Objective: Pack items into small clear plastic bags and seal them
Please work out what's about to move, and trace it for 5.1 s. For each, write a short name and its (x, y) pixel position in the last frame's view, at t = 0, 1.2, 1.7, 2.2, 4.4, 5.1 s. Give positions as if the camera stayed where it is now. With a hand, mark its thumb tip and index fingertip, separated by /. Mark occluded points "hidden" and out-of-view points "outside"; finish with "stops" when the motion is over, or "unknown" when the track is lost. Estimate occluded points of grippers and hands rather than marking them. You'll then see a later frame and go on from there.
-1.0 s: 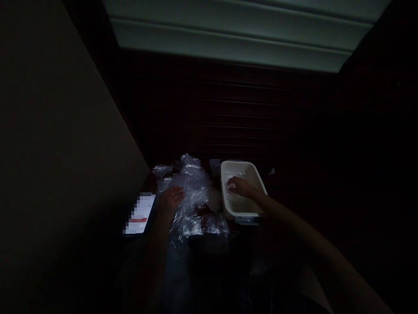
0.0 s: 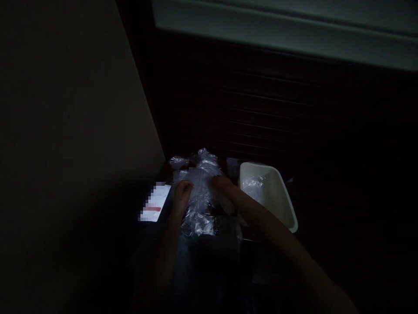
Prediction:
right hand: (214, 184)/(215, 184) (210, 173)/(215, 178) (209, 176)/(209, 175) (214, 168)/(214, 171) (219, 165)/(218, 167) (217, 166)/(216, 169)

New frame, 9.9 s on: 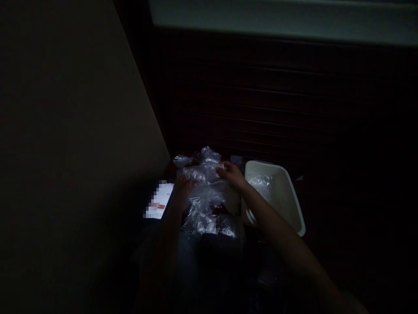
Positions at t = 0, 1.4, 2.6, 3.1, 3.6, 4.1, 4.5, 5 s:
small clear plastic bag: (204, 177) (204, 181) (204, 182) (206, 180) (206, 183) (209, 186) (210, 190) (211, 191)
right hand: (216, 169)/(219, 166) (215, 181)/(213, 168) (215, 168)/(218, 171) (217, 166)/(219, 171) (217, 171)/(217, 171) (212, 175)/(212, 174) (210, 175)/(207, 179) (211, 180)/(207, 178)

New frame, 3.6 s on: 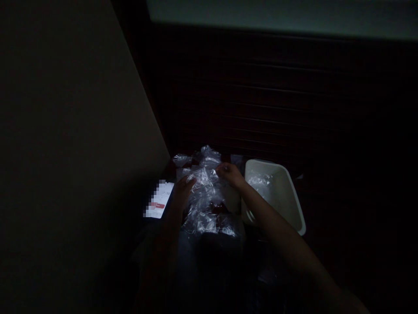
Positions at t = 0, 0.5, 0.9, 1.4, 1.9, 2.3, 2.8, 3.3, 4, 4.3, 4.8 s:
small clear plastic bag: (206, 182) (208, 185) (209, 189) (211, 190) (211, 191) (212, 193) (209, 187) (210, 187) (209, 189) (208, 186) (206, 185)
left hand: (195, 180)/(195, 179) (204, 181)/(201, 181) (203, 180)/(202, 181) (206, 182)/(205, 179) (208, 184)/(206, 179) (208, 186)/(204, 180) (203, 181)/(201, 180) (203, 181)/(201, 180) (201, 178)/(199, 183) (203, 179)/(201, 181) (198, 177)/(197, 183)
right hand: (217, 170)/(217, 170) (212, 174)/(212, 173) (209, 174)/(207, 178) (211, 179)/(207, 177) (212, 175)/(213, 177) (209, 182)/(213, 182) (212, 181)/(216, 182) (210, 178)/(215, 179) (210, 180)/(217, 179) (210, 180)/(216, 179) (208, 185)/(217, 182)

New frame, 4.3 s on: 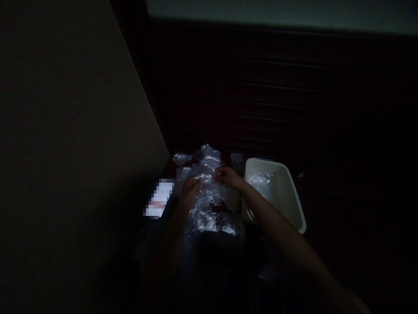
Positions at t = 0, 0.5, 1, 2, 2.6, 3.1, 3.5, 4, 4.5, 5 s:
small clear plastic bag: (208, 185) (206, 183) (205, 180) (207, 180) (255, 164) (273, 185) (269, 185) (268, 184) (265, 184) (263, 180)
left hand: (203, 178)/(201, 180) (198, 176)/(196, 182) (196, 176)/(195, 181) (196, 176)/(196, 178) (193, 179)/(195, 180) (190, 181)/(193, 181) (189, 182)/(193, 180) (191, 181)/(193, 180) (191, 181)/(193, 179) (192, 178)/(193, 179)
right hand: (210, 178)/(216, 177) (208, 184)/(217, 181) (210, 187)/(215, 183) (214, 172)/(217, 173) (258, 154)/(257, 155) (263, 178)/(257, 175) (252, 196)/(249, 188) (257, 189)/(247, 183) (251, 186)/(248, 184) (233, 167)/(230, 164)

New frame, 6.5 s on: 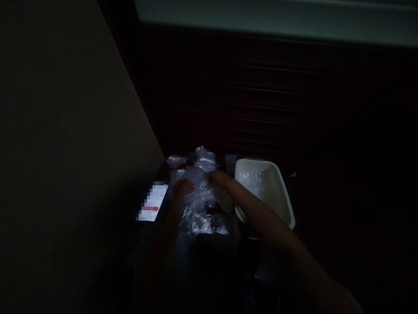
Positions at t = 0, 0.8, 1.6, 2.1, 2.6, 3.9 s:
right hand: (212, 182)/(210, 182) (207, 175)/(208, 173) (203, 176)/(204, 181) (207, 171)/(210, 173) (211, 163)/(213, 166) (208, 170)/(206, 171)

